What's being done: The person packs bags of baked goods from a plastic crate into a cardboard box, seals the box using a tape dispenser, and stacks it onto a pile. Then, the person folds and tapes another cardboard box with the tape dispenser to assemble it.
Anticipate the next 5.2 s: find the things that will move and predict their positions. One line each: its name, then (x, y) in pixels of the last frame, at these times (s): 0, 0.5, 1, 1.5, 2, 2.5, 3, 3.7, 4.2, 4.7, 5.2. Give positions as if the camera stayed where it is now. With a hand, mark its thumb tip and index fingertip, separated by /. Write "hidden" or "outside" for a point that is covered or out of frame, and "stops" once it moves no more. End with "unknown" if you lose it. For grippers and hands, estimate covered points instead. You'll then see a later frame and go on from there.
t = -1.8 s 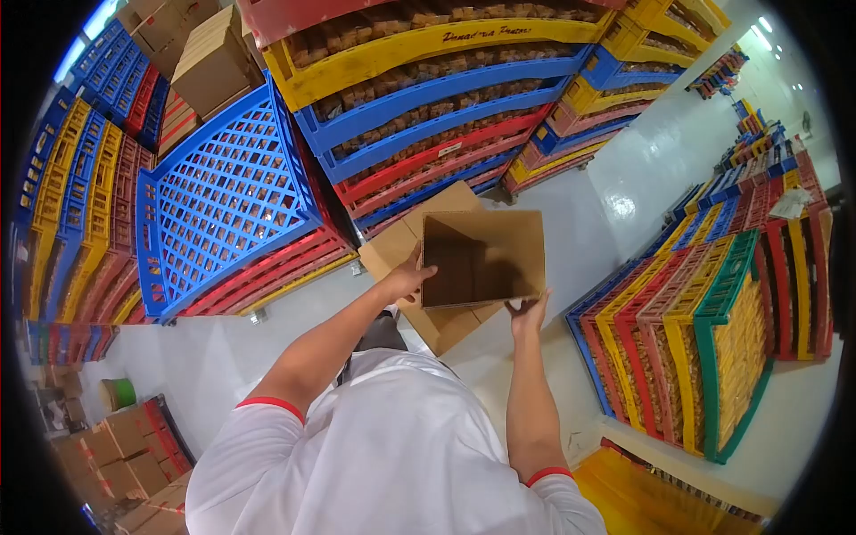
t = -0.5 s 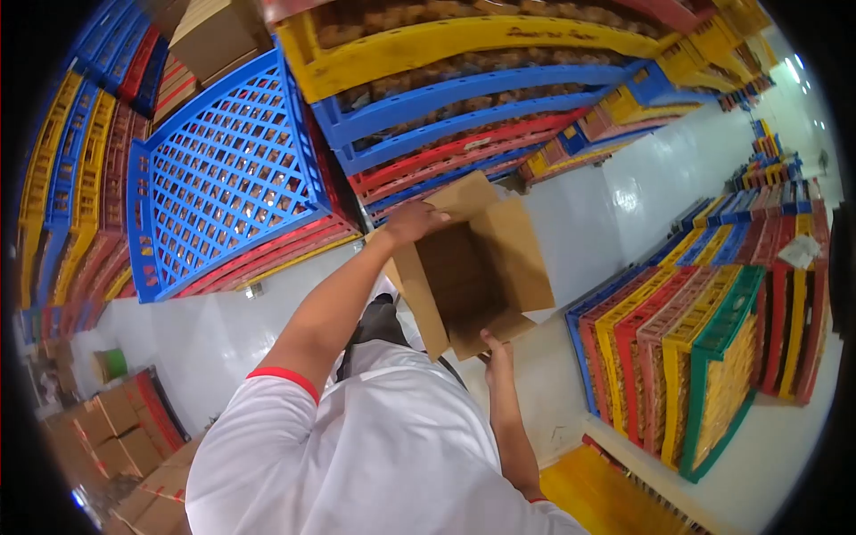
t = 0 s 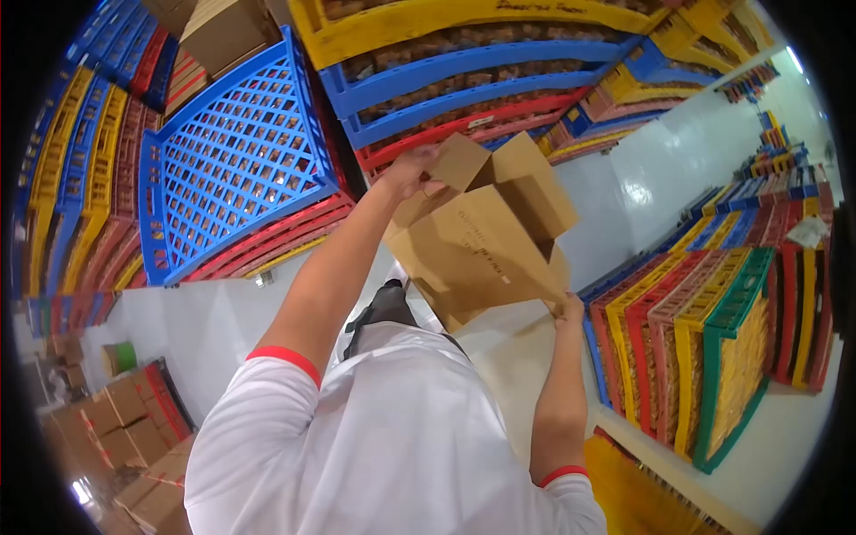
empty blue plastic crate: (238, 167) (238, 167) (238, 167) (222, 165) (172, 114) outside outside outside (563, 502) (601, 489) (620, 507)
left hand: (434, 148)/(441, 146) (365, 215)/(357, 200) (155, 290)/(145, 293) (156, 259)/(160, 262) (131, 264)/(143, 263) (80, 202)/(90, 182) (45, 207)/(58, 141) outside (644, 424)/(650, 422) (608, 366)/(612, 363) (620, 400)/(607, 401)
right hand: (564, 290)/(558, 286) (547, 287)/(550, 280) (369, 222)/(372, 199) (323, 147)/(330, 149) (247, 125)/(256, 119) outside/(361, 524) outside/(539, 524) (464, 499)/(461, 487) (455, 508)/(451, 509) (556, 520)/(553, 522) (618, 509)/(619, 508)

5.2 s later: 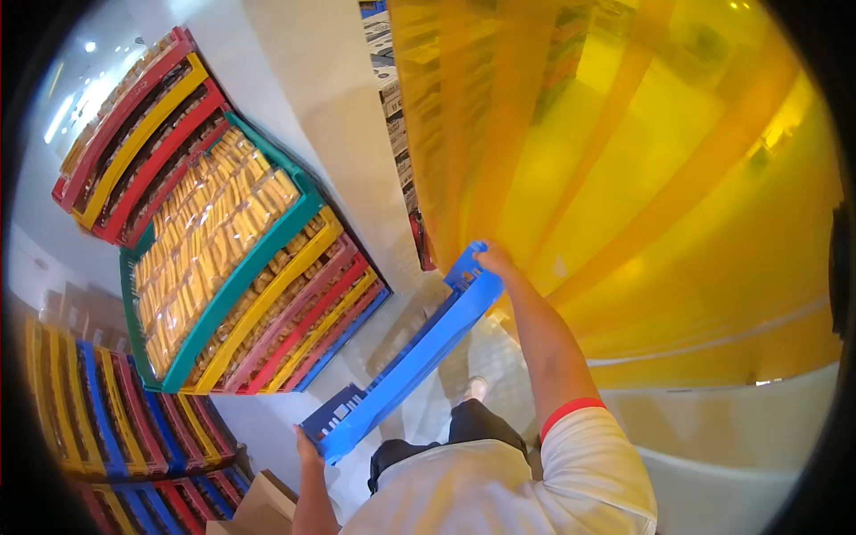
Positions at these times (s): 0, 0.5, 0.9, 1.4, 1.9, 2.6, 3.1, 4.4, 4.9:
empty blue plastic crate: (408, 354) (508, 232) (546, 162) (544, 119) (540, 104) (550, 114) hidden hidden hidden
yellow plastic curtain strip: (562, 147) (611, 106) (641, 83) (696, 111) (704, 109) (650, 89) (534, 187) hidden hidden
left hand: (291, 423)/(309, 420) (402, 324)/(417, 330) (483, 231)/(493, 241) (498, 161)/(505, 173) (498, 142)/(503, 157) (519, 294)/(514, 285) (362, 439)/(360, 439) outside outside
right hand: (473, 254)/(476, 243) (583, 188)/(606, 175) (592, 169)/(621, 148) (680, 141)/(681, 147) (676, 150)/(677, 159) (639, 157)/(648, 152) (562, 170)/(552, 160) outside outside

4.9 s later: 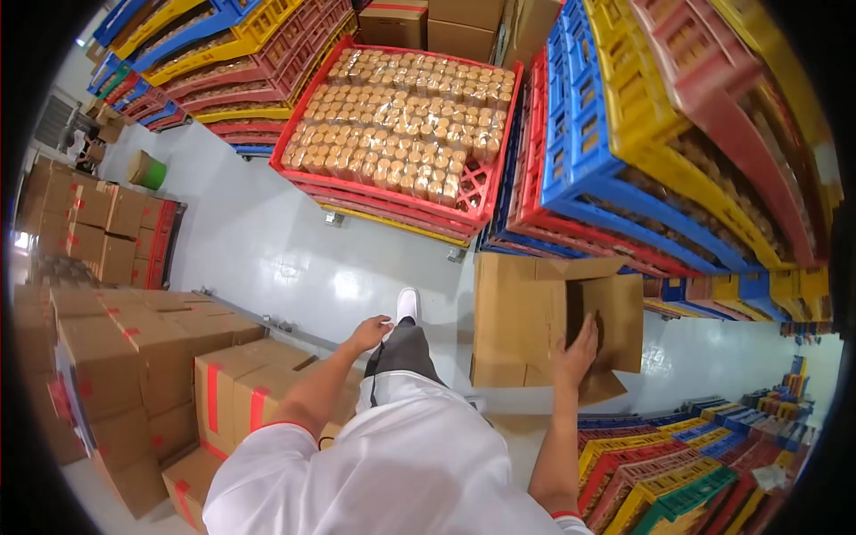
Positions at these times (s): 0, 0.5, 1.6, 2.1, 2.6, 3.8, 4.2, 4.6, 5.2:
clear bag of round pastries: (445, 177) (445, 177) (454, 165) (465, 177) (475, 174) (476, 184) stops
clear bag of round pastries: (417, 171) (417, 171) (417, 171) (421, 165) (423, 163) (438, 147) (444, 159) stops
clear bag of round pastries: (389, 165) (389, 165) (389, 165) (389, 165) (389, 165) (389, 165) (389, 165) (403, 157) (415, 147)
left hand: (393, 323)/(390, 317) (383, 287)/(381, 284) (467, 179)/(448, 144) (435, 156)/(424, 140) (438, 165)/(421, 133) (435, 145)/(427, 138) (435, 163)/(428, 162) (414, 157)/(405, 128) (407, 154)/(387, 112)
right hand: (565, 336)/(591, 312) (475, 282)/(487, 254) (476, 178)/(469, 191) (462, 168)/(489, 158) (458, 175)/(485, 156) (437, 147)/(452, 123) (438, 168)/(446, 157) (446, 174)/(453, 162) (444, 135)/(428, 148)

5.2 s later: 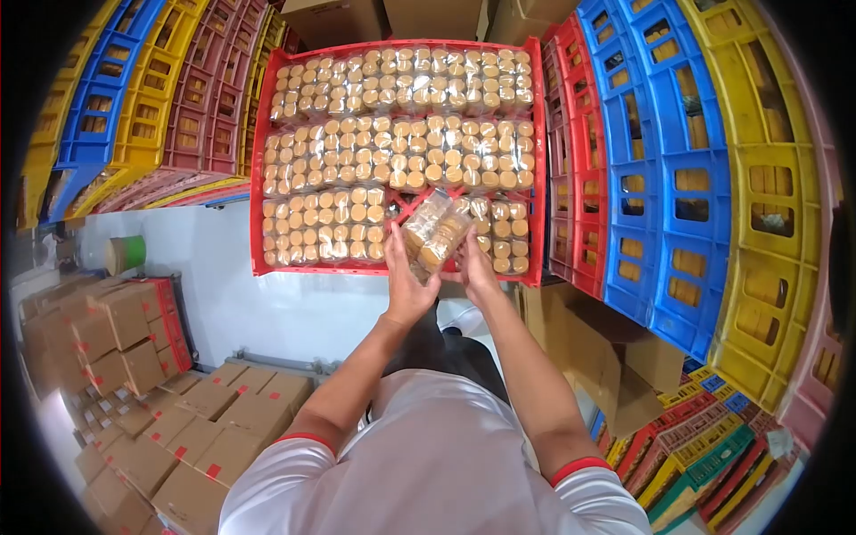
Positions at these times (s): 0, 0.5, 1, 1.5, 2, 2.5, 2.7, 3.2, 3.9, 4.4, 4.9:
clear bag of round pastries: (510, 234) (510, 234) (510, 234) (510, 234) (510, 234) (509, 236) (506, 242) (499, 241) (650, 439) (641, 408) (601, 363)
clear bag of round pastries: (476, 225) (476, 225) (476, 225) (476, 225) (476, 225) (473, 226) (472, 232) (464, 234) (643, 441) (647, 388) (598, 342)
clear bag of round pastries: (435, 231) (455, 267) (483, 270) (430, 236) (436, 227) (437, 225) (435, 230) (424, 230) (617, 419) (649, 364) (595, 321)
left hand: (436, 272)/(390, 224) (450, 246)/(434, 218) (485, 263)/(463, 239) (436, 239)/(404, 214) (434, 221)/(421, 195) (440, 222)/(423, 196) (450, 235)/(429, 208) (440, 239)/(412, 214) (611, 475)/(654, 466) (653, 371)/(666, 342) (604, 325)/(601, 310)
right hand: (475, 224)/(452, 226) (500, 263)/(468, 276) (495, 289)/(494, 263) (432, 275)/(448, 232) (504, 236)/(525, 212) (499, 227)/(526, 216) (498, 230)/(522, 224) (492, 234)/(512, 229) (643, 447)/(650, 425) (661, 412)/(654, 404) (611, 368)/(603, 364)

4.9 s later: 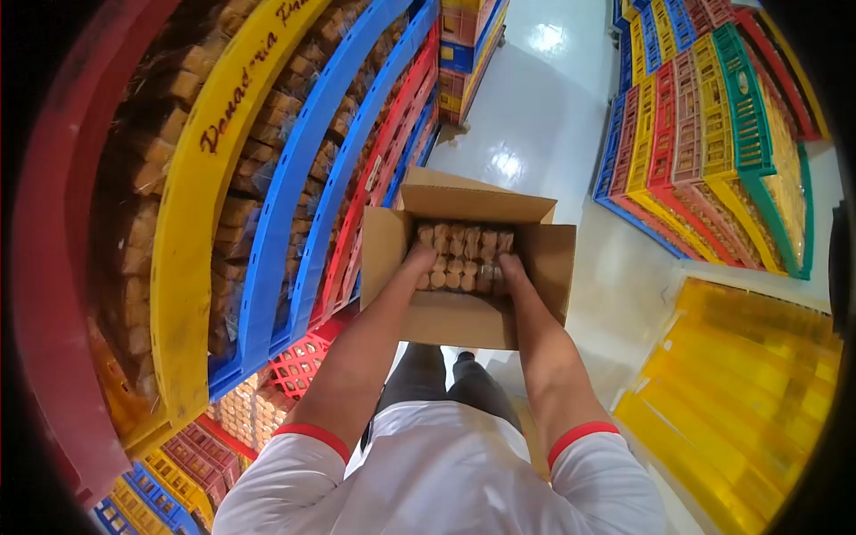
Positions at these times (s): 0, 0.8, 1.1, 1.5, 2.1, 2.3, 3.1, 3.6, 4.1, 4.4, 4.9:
clear bag of round pastries: (495, 261) (456, 291) (456, 291) hidden hidden hidden hidden hidden hidden hidden hidden
clear bag of round pastries: (463, 258) (431, 281) (431, 281) hidden hidden hidden hidden hidden hidden hidden hidden
clear bag of round pastries: (432, 257) (408, 292) hidden hidden hidden hidden hidden hidden hidden hidden hidden
clear bag of round pastries: (278, 412) (278, 412) (278, 412) (274, 416) (279, 396) (287, 382) (285, 351) stops
clear bag of round pastries: (275, 428) (275, 428) (275, 428) (275, 428) (275, 428) (275, 428) (272, 412) (273, 385) stops
clear bag of round pastries: (273, 443) (273, 443) (273, 443) (273, 443) (273, 443) (273, 443) (273, 443) (272, 439) (279, 425) (275, 419) (267, 407)
left hand: (436, 252)/(427, 242) (400, 394)/(384, 373) (358, 443)/(345, 437) (287, 437)/(270, 440) (281, 405)/(264, 411) (279, 407)/(269, 401) (273, 420)/(263, 420) (265, 440)/(256, 445) (263, 435)/(258, 430) (252, 437)/(262, 427) (247, 443)/(256, 420)
right hand: (495, 259)/(493, 261) (562, 251)/(572, 234) (525, 299)/(544, 270) (295, 423)/(279, 412) (289, 393)/(292, 382) (268, 389)/(275, 380) (271, 399)/(267, 371) (270, 392)/(253, 364) (274, 396)/(258, 381) (251, 424)/(261, 413) (261, 403)/(263, 402)

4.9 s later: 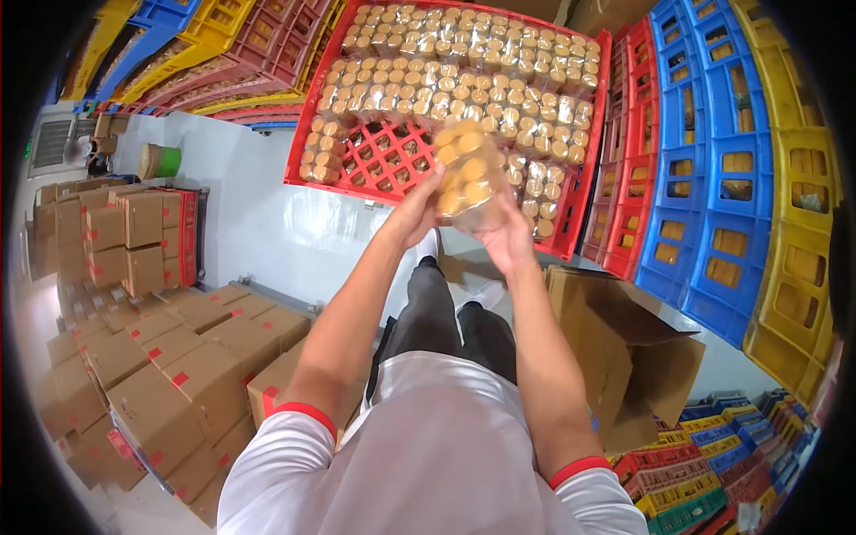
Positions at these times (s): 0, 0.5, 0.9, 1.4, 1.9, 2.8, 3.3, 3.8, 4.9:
clear bag of round pastries: (542, 199) (542, 198) (539, 196) (538, 195) (584, 321) (634, 405) (630, 392) (630, 392) hidden
clear bag of round pastries: (511, 181) (511, 181) (503, 180) (504, 180) (542, 286) (639, 379) (633, 369) (633, 369) hidden
clear bag of round pastries: (468, 174) (468, 181) (469, 184) (466, 180) (467, 236) (640, 345) (635, 343) (635, 343) hidden
clear bag of round pastries: (321, 151) (321, 151) (321, 151) (321, 151) (321, 151) (321, 151) (321, 151) (321, 151) (349, 152)
left hand: (439, 165)/(458, 166) (462, 175)/(450, 159) (464, 181)/(460, 169) (486, 178)/(468, 152) (484, 300)/(454, 242) (654, 371)/(656, 337) (643, 366)/(662, 350) (428, 329)/(423, 316) (352, 145)/(329, 131)
right hand: (515, 193)/(492, 178) (544, 199)/(568, 195) (530, 188)/(557, 188) (537, 182)/(550, 189) (565, 356)/(602, 337) (644, 402)/(644, 400) (639, 443)/(644, 446) (644, 425)/(647, 416) (427, 182)/(438, 177)

